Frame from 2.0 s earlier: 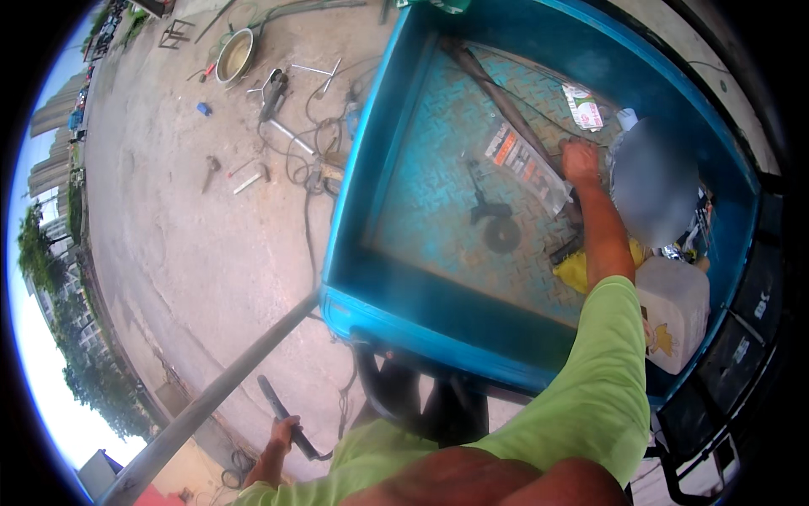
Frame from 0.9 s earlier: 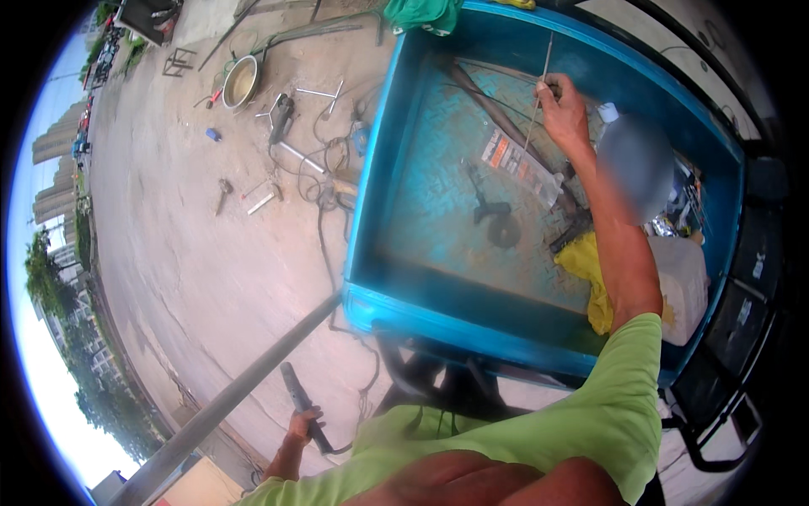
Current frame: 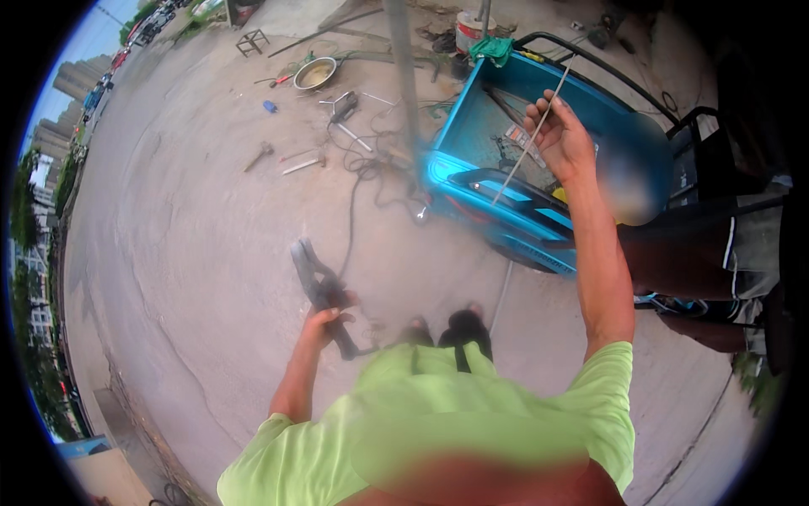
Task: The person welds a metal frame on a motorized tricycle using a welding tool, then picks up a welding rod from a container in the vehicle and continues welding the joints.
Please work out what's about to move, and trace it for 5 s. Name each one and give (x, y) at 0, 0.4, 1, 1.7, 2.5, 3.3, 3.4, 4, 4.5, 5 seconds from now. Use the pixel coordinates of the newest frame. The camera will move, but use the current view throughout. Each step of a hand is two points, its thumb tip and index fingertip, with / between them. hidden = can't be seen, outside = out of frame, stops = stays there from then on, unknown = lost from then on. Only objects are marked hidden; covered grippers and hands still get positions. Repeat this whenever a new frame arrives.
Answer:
black welding electrode holder: (321, 296) (353, 287) (341, 298) (356, 287) (320, 284) (276, 339) (247, 347) (118, 150) outside outside
thin welding rod: (531, 137) (481, 199) (444, 215) (450, 212) (286, 203) hidden hidden hidden hidden hidden
left hand: (335, 313)/(342, 285) (365, 306)/(369, 277) (354, 321)/(371, 297) (372, 308)/(376, 291) (340, 283)/(346, 280) (338, 357)/(331, 343) (318, 363)/(310, 346) (237, 262)/(219, 212) (249, 122)/(211, 91) (268, 42)/(240, 39)
right hand: (556, 98)/(545, 93) (457, 187)/(454, 183) (375, 237)/(376, 231) (384, 233)/(382, 228) (372, 345)/(373, 320) unknown

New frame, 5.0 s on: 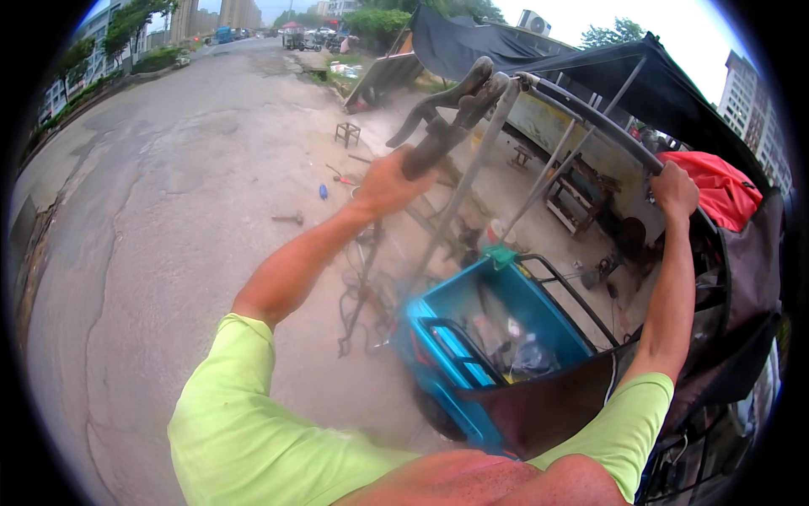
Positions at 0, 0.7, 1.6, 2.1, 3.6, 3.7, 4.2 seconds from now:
black welding electrode holder: (449, 124) (454, 115) (388, 109) (414, 108) (427, 104) (470, 131) (441, 118)
thin welding rod: (516, 78) (508, 73) (458, 57) (480, 62) (485, 64) (523, 83) (502, 74)
left hand: (433, 176)/(421, 164) (439, 167)/(423, 153) (413, 152)/(408, 161) (425, 162)/(416, 164) (433, 156)/(424, 160) (443, 174)/(426, 159) (431, 172)/(418, 162)

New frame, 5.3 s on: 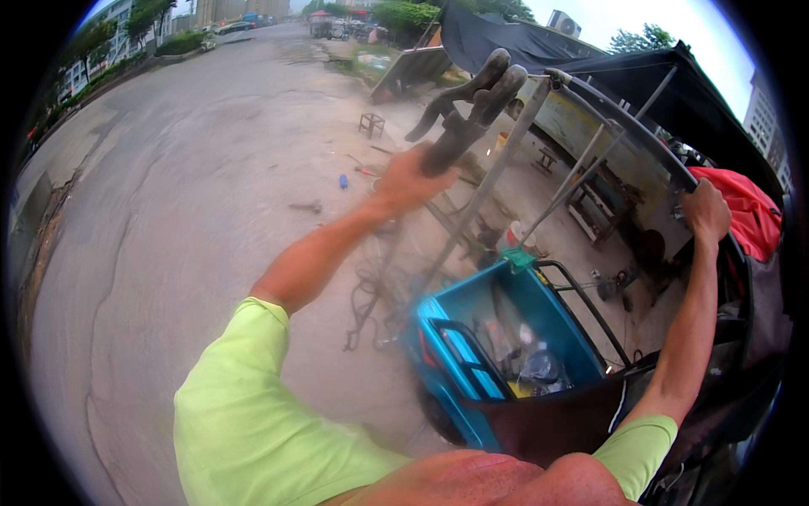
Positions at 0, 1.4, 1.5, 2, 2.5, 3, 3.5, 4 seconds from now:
black welding electrode holder: (470, 120) (427, 103) (430, 103) (438, 103) (440, 105) (452, 104) (423, 103) (425, 110)
thin welding rod: (536, 76) (503, 54) (506, 56) (511, 58) (499, 56) (500, 53) (498, 46) (496, 62)
left hand: (455, 174)/(443, 161) (441, 162)/(433, 165) (443, 163)/(434, 166) (449, 162)/(441, 165) (452, 163)/(443, 167) (460, 165)/(449, 165) (447, 162)/(439, 164) (440, 176)/(431, 176)

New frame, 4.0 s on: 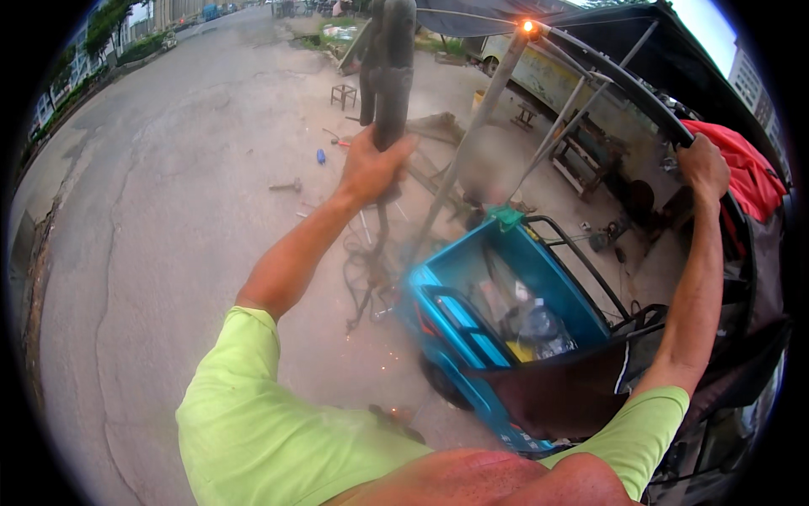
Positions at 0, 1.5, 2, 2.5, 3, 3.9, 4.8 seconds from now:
black welding electrode holder: (391, 73) (399, 80) (418, 78) (423, 77) (424, 76) (387, 74) (412, 76)
thin welding rod: (465, 15) (470, 15) (477, 18) (482, 19) (482, 20) (449, 9) (473, 18)
left hand: (413, 141)/(404, 142) (415, 137)/(412, 136) (427, 137)/(424, 134) (435, 135)/(428, 136) (436, 136)/(430, 137) (416, 130)/(415, 135) (431, 136)/(426, 139)

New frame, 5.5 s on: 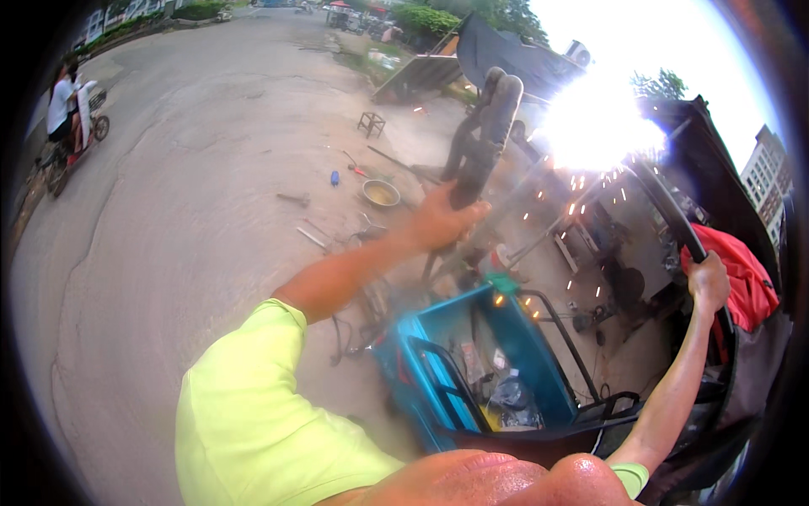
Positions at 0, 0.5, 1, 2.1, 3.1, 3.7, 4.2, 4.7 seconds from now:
black welding electrode holder: (484, 142) (490, 143) (462, 139) (478, 152) (479, 152) (489, 149) (494, 152) (478, 151)
thin welding rod: (536, 99) (542, 102) (540, 92) (549, 105) (550, 110) (542, 108) (547, 107) (551, 106)

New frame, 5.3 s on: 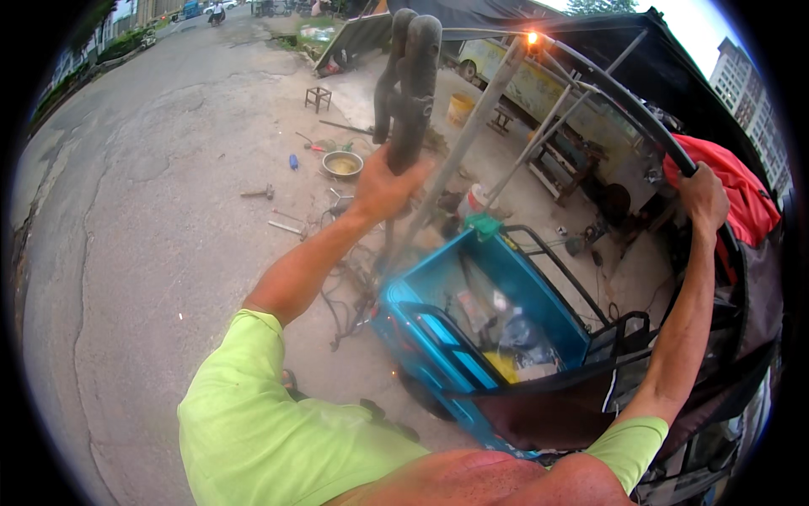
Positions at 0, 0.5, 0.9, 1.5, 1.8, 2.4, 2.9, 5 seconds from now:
black welding electrode holder: (412, 96) (415, 98) (416, 96) (425, 96) (430, 96) (362, 150) (331, 189) (416, 113)
thin welding rod: (483, 30) (485, 31) (487, 31) (481, 34) (482, 34) (440, 56) (398, 82) hidden
left hand: (428, 166)/(418, 160) (430, 165)/(422, 159) (431, 165)/(425, 159) (438, 164)/(427, 153) (439, 163)/(431, 160) (398, 218)/(389, 214) (370, 244)/(365, 245) (438, 169)/(429, 172)

